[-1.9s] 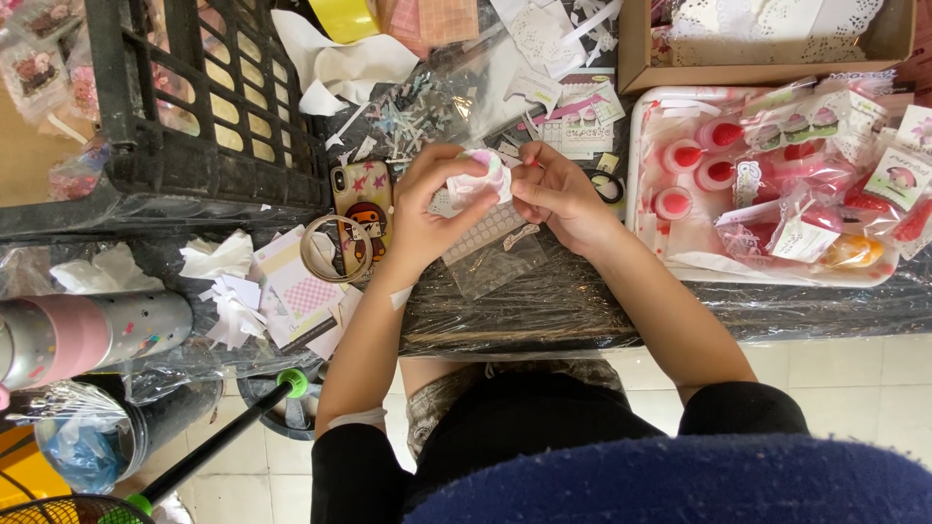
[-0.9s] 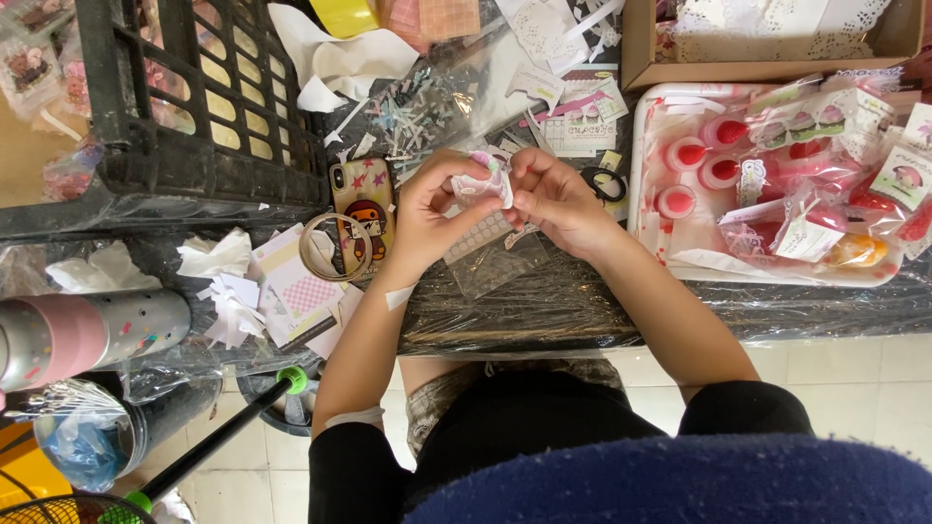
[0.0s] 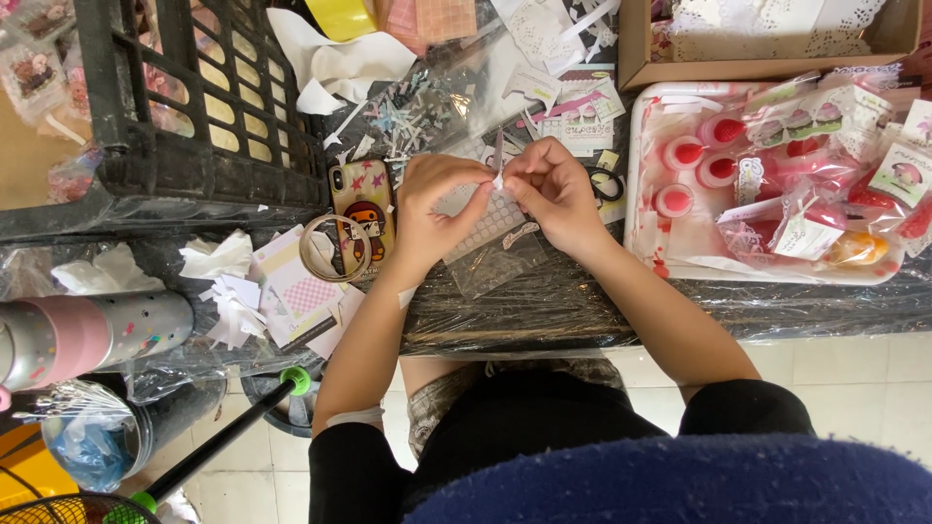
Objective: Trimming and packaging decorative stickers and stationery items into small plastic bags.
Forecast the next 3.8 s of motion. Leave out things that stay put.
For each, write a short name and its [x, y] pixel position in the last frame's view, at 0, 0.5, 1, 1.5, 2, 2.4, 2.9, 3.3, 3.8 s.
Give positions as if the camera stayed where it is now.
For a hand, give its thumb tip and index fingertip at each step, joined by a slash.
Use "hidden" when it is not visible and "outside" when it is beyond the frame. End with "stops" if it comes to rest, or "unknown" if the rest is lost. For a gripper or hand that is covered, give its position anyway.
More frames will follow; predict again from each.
pink cake sticker: [498, 160] [437, 129] [441, 120] [450, 126] [453, 120] [455, 114] [468, 116] [475, 117] [480, 120]
white sticker backing paper: hidden [534, 112] [571, 169] stops
pink tweezers: [569, 109] [569, 109] [569, 109] [569, 109] [593, 90] [561, 112] [565, 106] stops
left hand: [489, 184]/[486, 179] [401, 139]/[406, 131] [408, 144]/[409, 135] [415, 146]/[417, 138] [427, 153]/[426, 146] [451, 160]/[447, 156] [464, 165]/[458, 158] [473, 169]/[467, 158] [482, 176]/[477, 167]
right hand: [510, 182]/[524, 171] [570, 128]/[584, 119] [594, 127]/[587, 107] [626, 122]/[615, 112] [563, 116]/[559, 105] [553, 98]/[540, 111] [552, 98]/[540, 97] [546, 96]/[545, 101] [550, 92]/[549, 99]

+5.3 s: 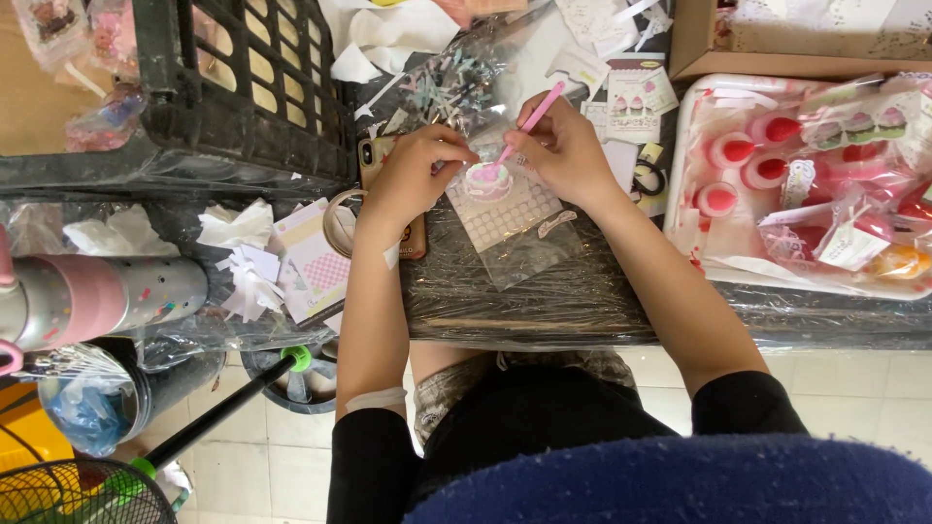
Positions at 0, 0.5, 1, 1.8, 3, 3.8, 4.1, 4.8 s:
pink cake sticker: [488, 179] [492, 179] [495, 180] [600, 122] [499, 213] [512, 205] [516, 211] [507, 220]
pink tweezers: [530, 124] [534, 125] [532, 120] [696, 68] [553, 165] [557, 152] [551, 154] [541, 161]
clear plastic bag: [488, 80] [488, 80] [488, 80] [515, 72] [511, 164] [509, 156] [515, 161] [506, 167]
white lace doily piece: [485, 189] [485, 189] [485, 189] [591, 140] [504, 231] [510, 222] [515, 226] [509, 232]
left hand: [464, 168]/[474, 158] [466, 175]/[479, 160] [466, 175]/[479, 160] [485, 188]/[454, 122] [473, 221]/[473, 189] [468, 256]/[478, 208] [482, 229]/[492, 200] [483, 219]/[500, 197]
right hand: [510, 137]/[523, 123] [515, 135]/[528, 124] [513, 134]/[524, 123] [673, 71]/[682, 65] [544, 168]/[544, 165] [541, 159]/[549, 153] [536, 169]/[542, 152] [525, 176]/[531, 162]

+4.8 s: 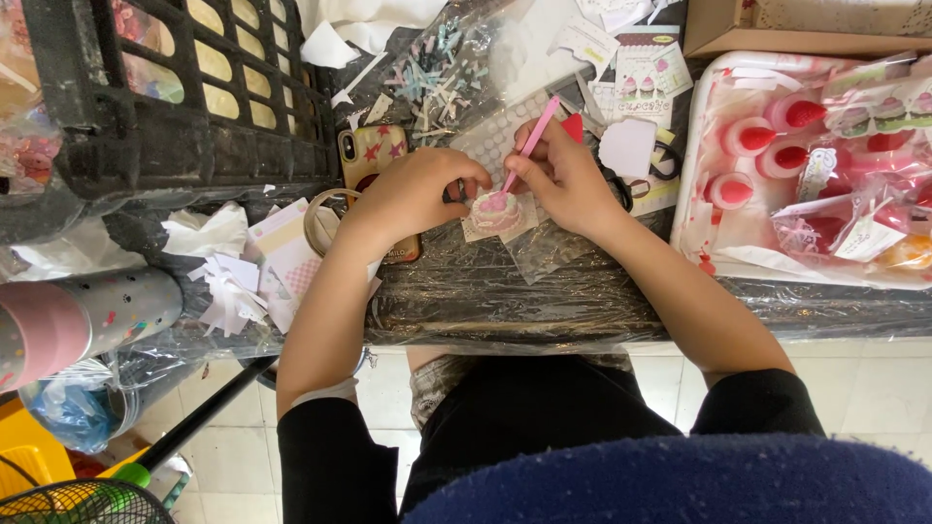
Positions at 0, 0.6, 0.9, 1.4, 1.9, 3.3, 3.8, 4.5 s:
left hand: [468, 212]/[486, 187] [466, 213]/[483, 188] [467, 212]/[484, 188] [466, 212]/[483, 189] [466, 218]/[483, 190] [474, 222]/[482, 188] [476, 220]/[482, 188] [484, 225]/[481, 188]

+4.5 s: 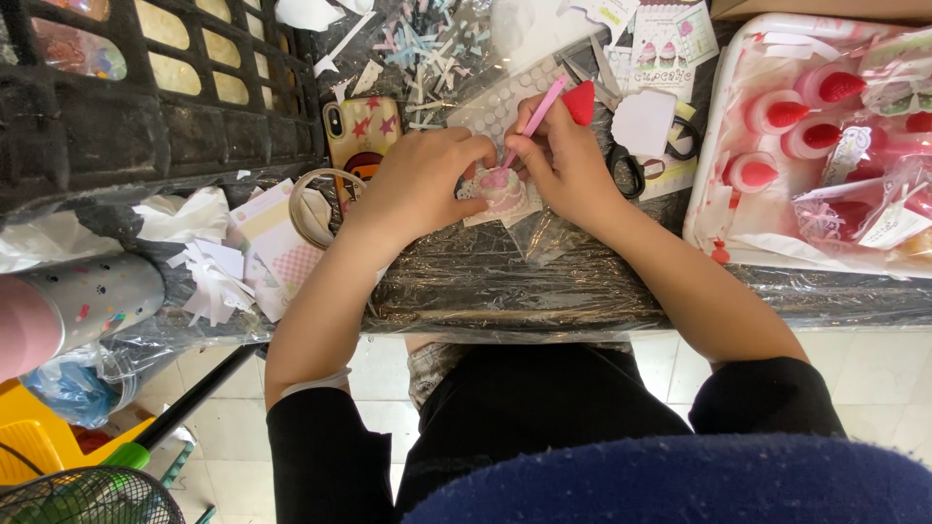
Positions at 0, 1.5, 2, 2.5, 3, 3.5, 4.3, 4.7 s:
pink cake sticker: [499, 188] [500, 187] [500, 187] [494, 185] [489, 182] [489, 180] [480, 141] [487, 114]
pink tweezers: [534, 122] [543, 130] [562, 118] [527, 156] [523, 164] [525, 158] hidden hidden
clear plastic bag: [497, 130] [497, 130] [498, 130] [494, 131] [489, 128] [490, 124] [486, 86] [480, 61]
white lace doily piece: [499, 207] [500, 207] [500, 207] [495, 205] [486, 201] [486, 197] [479, 162] [489, 130]
left hand: [485, 208]/[483, 169] [488, 209]/[484, 170] [485, 209]/[477, 170] [481, 211]/[476, 165] [467, 178]/[456, 152] [452, 168]/[438, 120] [462, 148]/[455, 119] [467, 122]/[435, 22]
right hand: [511, 140]/[523, 123] [514, 148]/[530, 132] [555, 127]/[547, 139] [519, 206]/[537, 172] [524, 178]/[530, 163] [510, 186]/[523, 165] [547, 185]/[562, 178] [620, 126]/[626, 118]

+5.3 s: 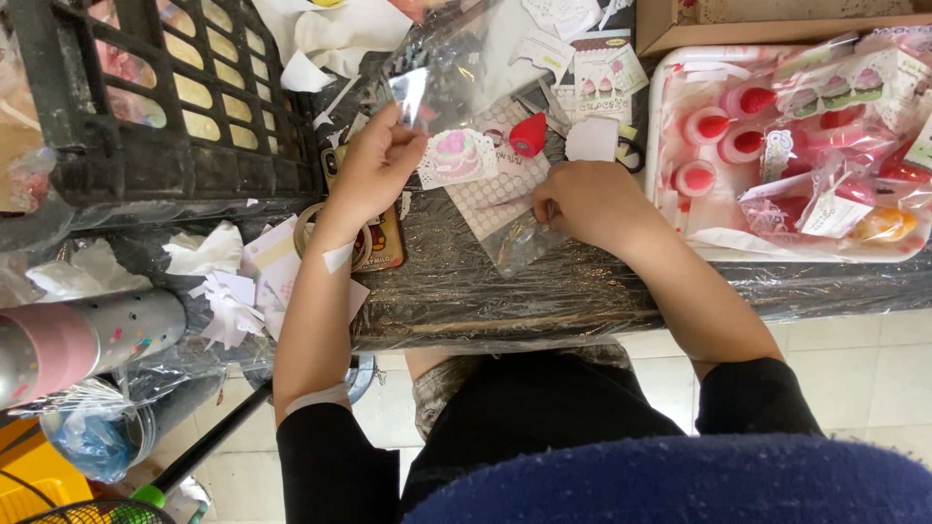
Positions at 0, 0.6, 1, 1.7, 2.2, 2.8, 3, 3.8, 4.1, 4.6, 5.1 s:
pink cake sticker: [454, 151] [458, 148] [462, 156] [470, 159] [497, 191] [508, 184] [509, 188] [500, 177] [498, 175] [498, 187] [489, 164]
clear plastic bag: [444, 108] [452, 105] [459, 117] [466, 115] [489, 146] [494, 146] [487, 149] [489, 143] [488, 138] [491, 148] [484, 141]
white lace doily piece: [457, 167] [461, 163] [464, 170] [469, 175] [494, 207] [506, 204] [509, 205] [499, 193] [497, 191] [499, 204] [490, 177]
small curved banner sticker: hidden hidden hidden [539, 189] [519, 171] [497, 151] [486, 159] [494, 150] [495, 150] [493, 153] [476, 137]
left hand: [426, 142]/[429, 119] [427, 138]/[432, 120] [432, 141]/[436, 130] [435, 142]/[442, 134] [478, 180]/[467, 146] [477, 179]/[480, 139] [483, 181]/[487, 150] [471, 160]/[459, 107] [475, 164]/[455, 97] [474, 165]/[460, 102] [454, 150]/[443, 122]
right hand: [561, 221]/[549, 221] [547, 210]/[531, 201] [531, 200]/[531, 196] [510, 214]/[505, 206] [507, 162]/[513, 151] [512, 152]/[491, 134] [502, 163]/[492, 140] [517, 153]/[533, 77] [516, 153]/[534, 81] [514, 152]/[523, 93] [504, 164]/[507, 136]

